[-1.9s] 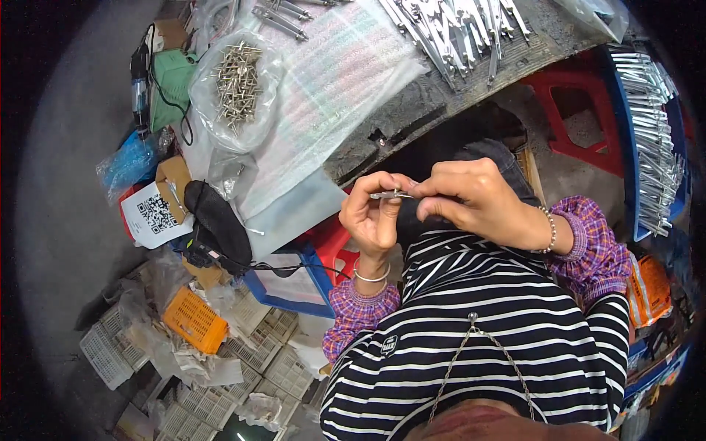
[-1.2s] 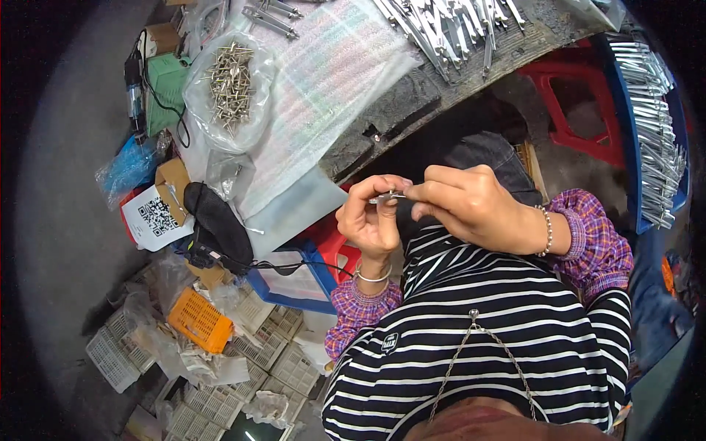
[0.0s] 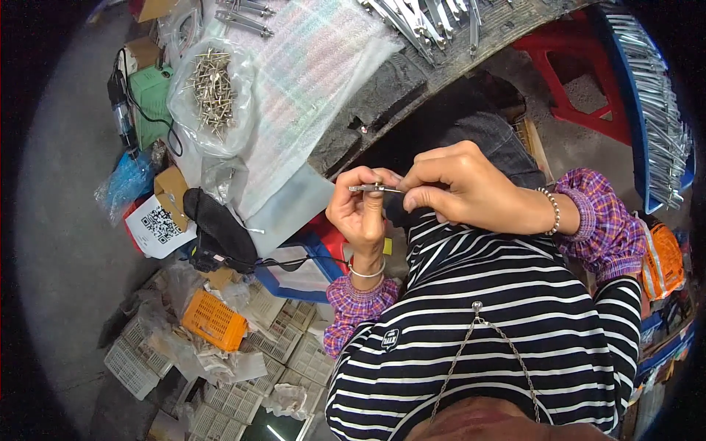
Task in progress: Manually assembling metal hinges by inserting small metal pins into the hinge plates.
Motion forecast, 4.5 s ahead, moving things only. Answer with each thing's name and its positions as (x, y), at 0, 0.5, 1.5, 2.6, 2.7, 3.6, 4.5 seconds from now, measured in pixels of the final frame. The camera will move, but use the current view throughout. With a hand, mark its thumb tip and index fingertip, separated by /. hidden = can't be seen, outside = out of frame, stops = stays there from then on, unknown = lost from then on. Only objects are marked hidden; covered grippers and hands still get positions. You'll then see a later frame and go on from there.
silver metal hinge arm: (363, 189) (368, 193) (417, 156) (285, 130) (297, 122) (416, 130) hidden
threaded pin with thumbwheel: (379, 187) (382, 190) (410, 166) hidden hidden hidden hidden
left hand: (381, 183)/(374, 176) (383, 186)/(377, 179) (404, 174)/(399, 160) (287, 130)/(284, 122) (296, 127)/(292, 121) (405, 126)/(413, 121) unknown
right hand: (411, 198)/(408, 194) (410, 204)/(407, 194) (422, 167)/(417, 164) (440, 174)/(433, 167) (441, 177)/(435, 169) (428, 129)/(409, 123) (495, 118)/(477, 113)

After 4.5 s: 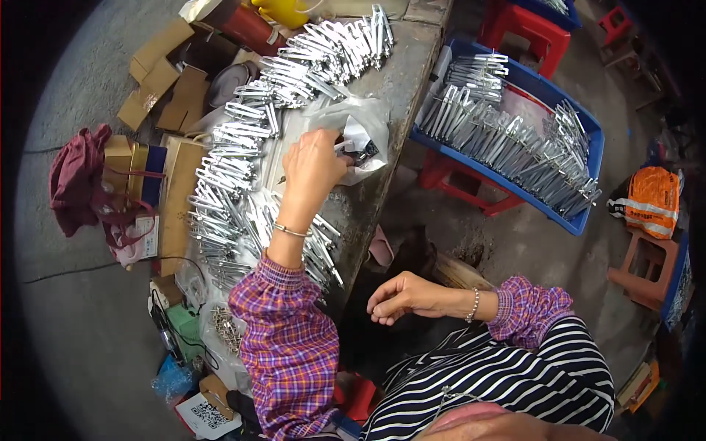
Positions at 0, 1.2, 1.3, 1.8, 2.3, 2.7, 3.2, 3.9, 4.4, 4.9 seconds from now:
silver metal hinge arm: hidden (337, 145) (329, 143) (297, 314) (322, 337) (329, 341) (342, 344) (340, 340) (342, 346) (318, 359)
threaded pin with thumbwheel: hidden hidden hidden (307, 332) (333, 350) (342, 354) hidden hidden hidden (326, 353)
left hand: (341, 158)/(333, 142) (337, 142)/(337, 133) (328, 143)/(329, 132) (314, 312)/(316, 302) (336, 335)/(334, 325) (348, 337)/(341, 331) (355, 339)/(348, 333) (349, 335)/(343, 331) (348, 341)/(342, 337) (327, 353)/(324, 350)
right hand: (376, 312)/(369, 312) (378, 305)/(371, 302) (377, 304)/(369, 300) (369, 313)/(361, 308) (357, 320)/(350, 311) (352, 330)/(348, 319) (356, 332)/(351, 321) (355, 329)/(348, 315) (354, 333)/(347, 322) (327, 228)/(322, 212)

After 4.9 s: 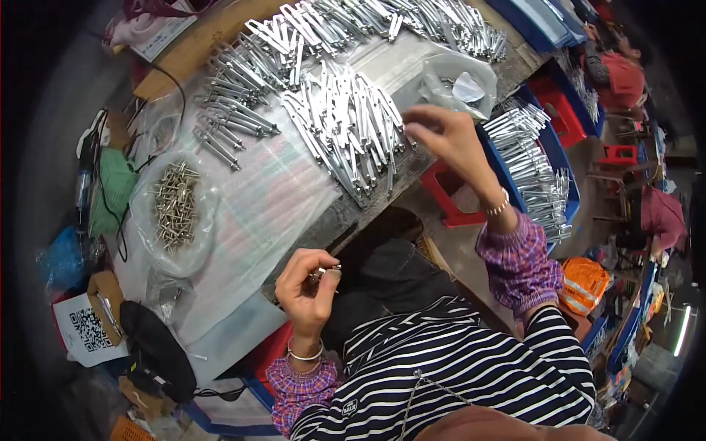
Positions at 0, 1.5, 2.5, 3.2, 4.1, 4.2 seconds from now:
silver metal hinge arm: (317, 275) (327, 274) (333, 270) (339, 262) (350, 267) (350, 267)
threaded pin with thumbwheel: (332, 269) (343, 268) (351, 265) (356, 255) (366, 258) (366, 258)
silver metal hinge arm: hidden (411, 120) (392, 191) (394, 246) (382, 265) (382, 265)
left hand: (333, 269)/(333, 264) (342, 271)/(340, 263) (351, 267)/(349, 260) (357, 259)/(354, 252) (361, 260)/(359, 256) (362, 261)/(359, 256)
right hand: (410, 133)/(408, 119) (403, 115)/(405, 100) (396, 201)/(395, 186) (392, 236)/(373, 235) (383, 251)/(370, 256) (382, 253)/(370, 256)

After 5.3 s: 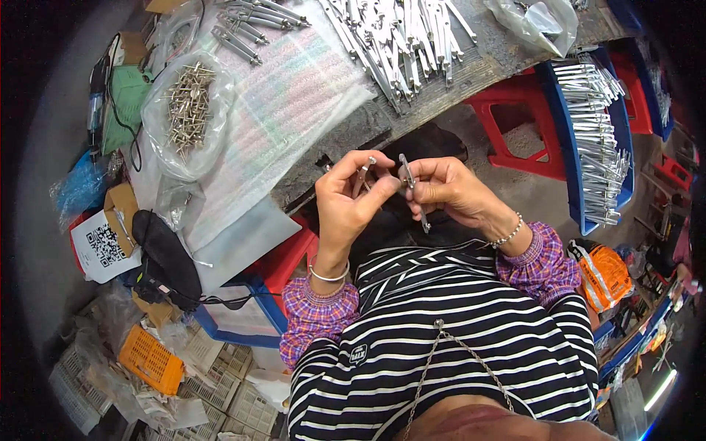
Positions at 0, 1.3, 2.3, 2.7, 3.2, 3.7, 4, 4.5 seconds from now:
silver metal hinge arm: (363, 175) (367, 169) (388, 182) (381, 183) (372, 174) stops
threaded pin with thumbwheel: hidden (391, 177) (408, 176) (403, 177) (396, 173) stops
silver metal hinge arm: (415, 193) (421, 185) (425, 180) (422, 175) (417, 172) stops
right hand: (411, 192)/(401, 182) (421, 177)/(408, 167) (425, 171)/(415, 162) (421, 174)/(418, 168) (414, 175)/(410, 164) stops

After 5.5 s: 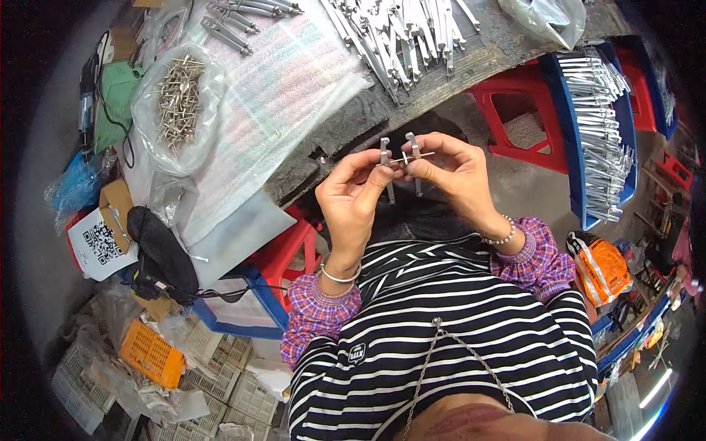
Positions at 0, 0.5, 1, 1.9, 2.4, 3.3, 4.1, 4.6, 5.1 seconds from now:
silver metal hinge arm: (386, 163) (389, 166) (393, 159) (394, 159) (390, 159) (383, 183) (408, 178) (401, 170) (398, 202)
threaded pin with thumbwheel: (405, 159) (406, 162) (400, 158) (399, 156) (393, 154) (407, 202) (416, 174) (406, 161) (409, 206)
silver metal hinge arm: (416, 162) (415, 164) (410, 161) (407, 161) (402, 160) (417, 205) (422, 177) (416, 171) (419, 208)
left hand: (388, 167)/(383, 151) (393, 169)/(386, 158) (394, 164)/(387, 148) (395, 162)/(388, 150) (389, 163)/(380, 144) (372, 159)/(354, 121) (411, 197)/(400, 160) (408, 182)/(394, 151) (379, 169)/(377, 140)
right hand: (413, 164)/(409, 147) (410, 169)/(406, 154) (408, 164)/(403, 148) (404, 166)/(402, 153) (402, 161)/(399, 149) (417, 210)/(414, 193) (421, 180)/(419, 161) (416, 167)/(409, 151) (416, 210)/(409, 193)

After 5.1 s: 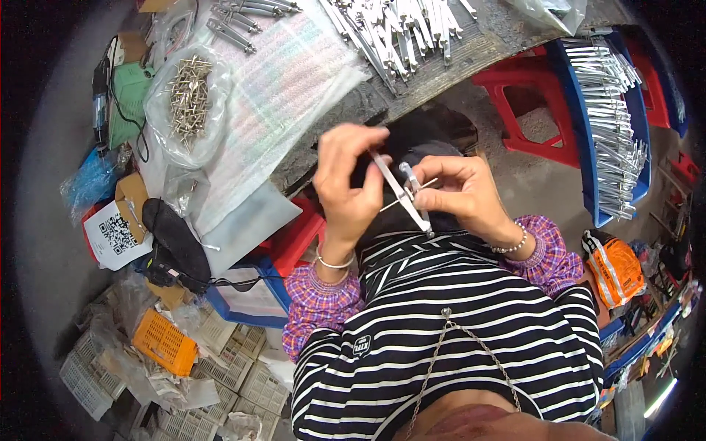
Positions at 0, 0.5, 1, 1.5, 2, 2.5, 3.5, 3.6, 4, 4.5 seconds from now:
silver metal hinge arm: (399, 192) (413, 195) (408, 179) (392, 160) (387, 164) (387, 171) (387, 169) (384, 166) (386, 167) (387, 173)
threaded pin with thumbwheel: (409, 195) (413, 168) (410, 165) (395, 156) (392, 160) stops
silver metal hinge arm: (419, 197) (423, 174) (421, 171) (406, 164) (403, 167) (400, 171) stops
left hand: (380, 160)/(376, 131) (410, 182)/(388, 135) (410, 177)/(386, 132) (394, 166)/(381, 136) (397, 162)/(391, 165) (398, 167)/(382, 168) (396, 159)/(387, 168) (395, 152)/(388, 163) (398, 158)/(390, 164) (393, 167)/(385, 163)
right hand: (416, 200)/(409, 183) (418, 174)/(418, 161) (416, 168)/(413, 158) (405, 191)/(400, 181) (404, 196)/(402, 185) (401, 198)/(398, 186) stops

